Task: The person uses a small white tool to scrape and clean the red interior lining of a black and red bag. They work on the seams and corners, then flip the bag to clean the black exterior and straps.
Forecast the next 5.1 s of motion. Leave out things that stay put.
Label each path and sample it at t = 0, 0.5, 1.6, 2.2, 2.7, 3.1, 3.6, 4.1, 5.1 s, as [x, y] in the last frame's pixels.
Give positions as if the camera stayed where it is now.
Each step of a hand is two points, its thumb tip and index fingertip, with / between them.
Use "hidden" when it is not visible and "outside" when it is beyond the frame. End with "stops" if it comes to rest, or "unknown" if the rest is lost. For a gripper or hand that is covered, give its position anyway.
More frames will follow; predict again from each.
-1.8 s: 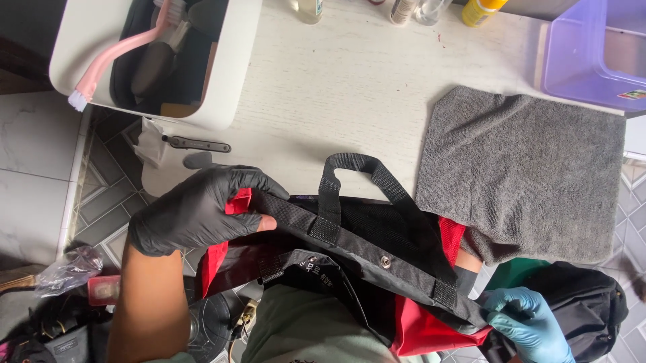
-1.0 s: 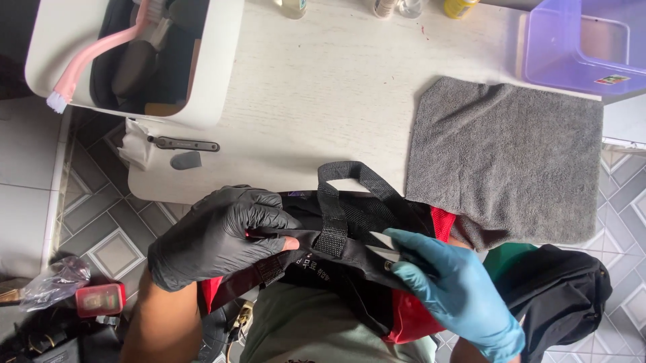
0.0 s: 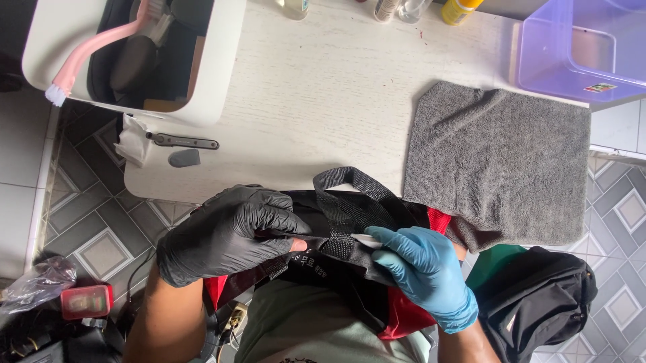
black and red fabric bag: [333, 257] [334, 257] [342, 250] [361, 267] [370, 269] [351, 268] [343, 267] [356, 302] [362, 275]
small metal thread snips: [373, 243] [372, 239] [441, 240] [538, 311] [517, 241] [420, 213] [414, 222] [419, 221] [431, 219]
left hand: [302, 251]/[288, 243] [302, 251]/[288, 240] [276, 212]/[270, 143] [260, 269]/[270, 273] [346, 213]/[324, 227] [306, 242]/[338, 210] [215, 285]/[247, 256] [244, 291]/[271, 264] [325, 227]/[335, 204]
right hand: [371, 262]/[372, 231] [371, 256]/[374, 230] [427, 247]/[419, 237] [542, 284]/[535, 274] [499, 245]/[510, 213] [402, 219]/[395, 213] [397, 229]/[391, 220] [480, 308]/[465, 311] [395, 239]/[422, 245]

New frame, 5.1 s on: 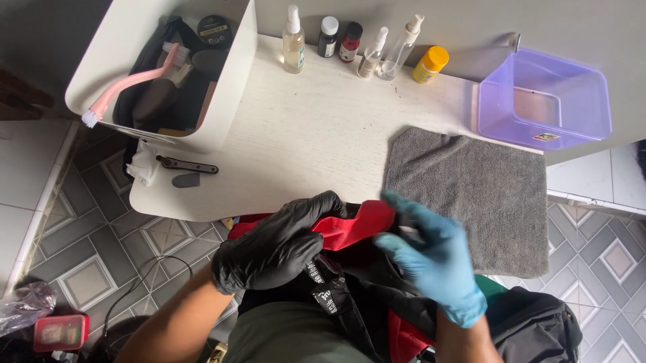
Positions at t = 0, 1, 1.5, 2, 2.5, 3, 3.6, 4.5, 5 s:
black and red fabric bag: [348, 277] [343, 288] [361, 285] [357, 281] [345, 274] [347, 270] stops
small metal thread snips: [406, 229] [414, 233] [471, 242] [448, 219] [404, 250] [401, 265] [394, 266] [398, 263] [399, 270]
left hand: [317, 234]/[325, 213] [298, 243]/[313, 236] [322, 241]/[343, 240] [328, 230]/[351, 249] [328, 222]/[346, 240] [339, 255]/[348, 240] [339, 267]/[349, 249] [334, 269]/[349, 250] [339, 272]/[356, 262]
right hand: [376, 247]/[400, 252] [379, 241]/[381, 234] [446, 264]/[457, 258] [429, 236]/[435, 219] [406, 268]/[415, 232] [398, 280]/[403, 252] [396, 283]/[402, 258] [403, 284]/[407, 255] [373, 269]/[375, 248]

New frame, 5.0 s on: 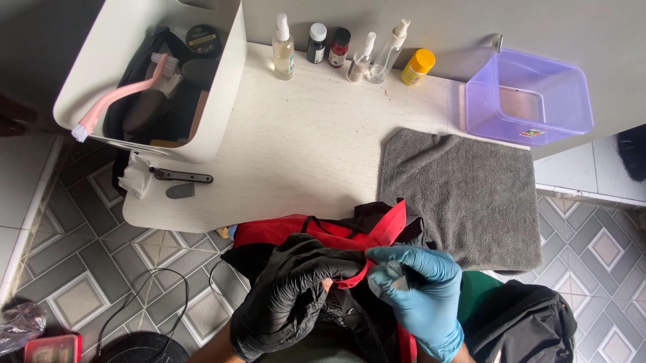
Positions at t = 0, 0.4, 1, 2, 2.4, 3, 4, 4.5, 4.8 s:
black and red fabric bag: [348, 277] [346, 280] [346, 281] [348, 279] [346, 280] [344, 290] [378, 271] [429, 246] [389, 223]
small metal thread snips: [396, 274] [451, 239] [390, 267] [385, 268] [401, 265] [411, 202] [460, 102] [601, 110] [547, 134]
left hand: [337, 280]/[354, 270] [331, 285]/[345, 281] [315, 283]/[329, 279] [313, 279]/[325, 274] [314, 276]/[326, 276] [309, 290]/[314, 267] unknown
right hand: [370, 274]/[371, 253] [430, 247]/[429, 232] [390, 279]/[377, 271] [378, 278]/[374, 267] [396, 269]/[386, 267] [389, 212]/[401, 200] [437, 124]/[450, 131] [584, 129]/[586, 137] [519, 147]/[525, 151]

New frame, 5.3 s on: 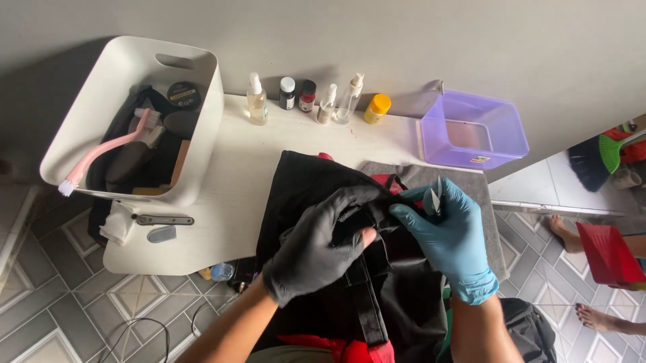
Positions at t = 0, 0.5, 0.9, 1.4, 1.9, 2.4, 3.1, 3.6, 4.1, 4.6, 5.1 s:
black and red fabric bag: [358, 257] [362, 255] [363, 256] [358, 251] [354, 249] [344, 250] [356, 253] [359, 257] [357, 259] [357, 254] [365, 249]
small metal thread snips: [434, 200] [484, 213] [481, 204] [512, 193] [501, 190] [477, 184] [513, 170] [516, 183] [516, 188] [514, 193] [461, 236]
left hand: [380, 227]/[386, 189] [350, 247]/[341, 210] [339, 256]/[344, 231] [350, 267]/[306, 232] [372, 277]/[349, 234] [387, 281]/[362, 236] [321, 283]/[339, 265] [326, 296]/[346, 294] [333, 325]/[348, 310] [324, 323]/[336, 310] [315, 270]/[318, 235]
right hand: [391, 211]/[413, 212] [426, 216]/[464, 228] [433, 203]/[462, 216] [456, 188]/[483, 209] [442, 182]/[467, 205] [421, 179]/[441, 201] [459, 168]/[484, 189] [463, 173]/[483, 188] [464, 174]/[483, 192] [464, 174]/[479, 193] [429, 240]/[441, 245]

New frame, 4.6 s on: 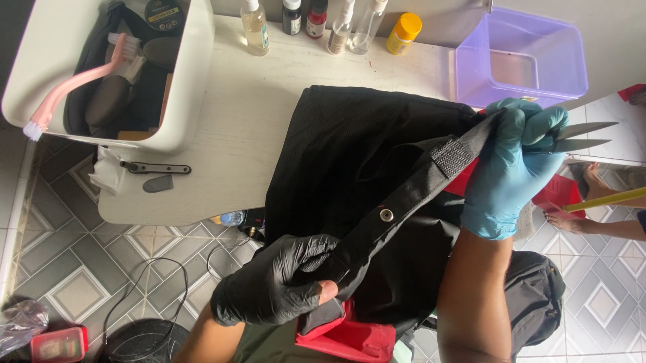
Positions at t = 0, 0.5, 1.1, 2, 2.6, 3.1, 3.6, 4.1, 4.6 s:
black and red fabric bag: [368, 212] [378, 206] [379, 183] [371, 183] [372, 177] [373, 178] [372, 177] [365, 180] [365, 189]
small metal thread snips: [573, 138] [493, 192] [400, 267] [445, 238] [416, 222] [416, 250] [419, 271] [451, 258] [474, 248]
left hand: [330, 289]/[344, 274] [320, 230]/[323, 190] [317, 183]/[296, 125] [287, 161]/[230, 127] [382, 247]/[376, 231] [335, 201]/[329, 207] [317, 200]/[327, 179] [295, 195]/[303, 163] [205, 187]/[209, 187]
right hand: [506, 115]/[525, 139] [453, 195]/[468, 201] [395, 302]/[379, 280] [417, 254]/[411, 232] [397, 238]/[382, 221] [399, 266]/[388, 261] [400, 276]/[404, 282] [416, 262]/[421, 255] [445, 247]/[439, 235]

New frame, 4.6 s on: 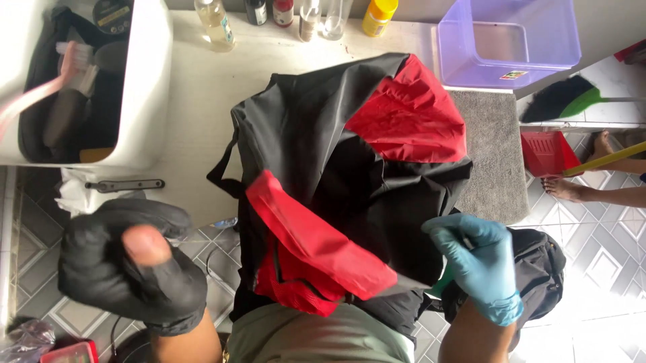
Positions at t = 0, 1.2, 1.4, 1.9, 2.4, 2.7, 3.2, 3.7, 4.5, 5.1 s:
black and red fabric bag: [348, 187] [351, 187] [353, 191] [357, 186] [345, 182] [331, 182] [326, 180] [334, 176] [346, 187] [358, 211]
small metal thread snips: [464, 240] [398, 220] [401, 218] [403, 208] [398, 203] [397, 201] [393, 203] [391, 208] [454, 207] [543, 241]
left hand: [153, 224]/[166, 216] [326, 181]/[309, 167] [316, 185]/[307, 172] [294, 154]/[291, 155] [269, 142]/[280, 147] [247, 153]/[259, 160] [237, 171]/[240, 160] [248, 180]/[242, 167] [280, 147]/[260, 127] [245, 178]/[236, 159]
right hand: [434, 241]/[428, 228] [393, 227]/[391, 206] [394, 224]/[390, 206] [393, 216]/[391, 201] [387, 211]/[387, 195] [386, 206]/[384, 192] [385, 213]/[382, 208] [390, 211]/[383, 203] [426, 211]/[423, 200] [505, 247]/[513, 223]

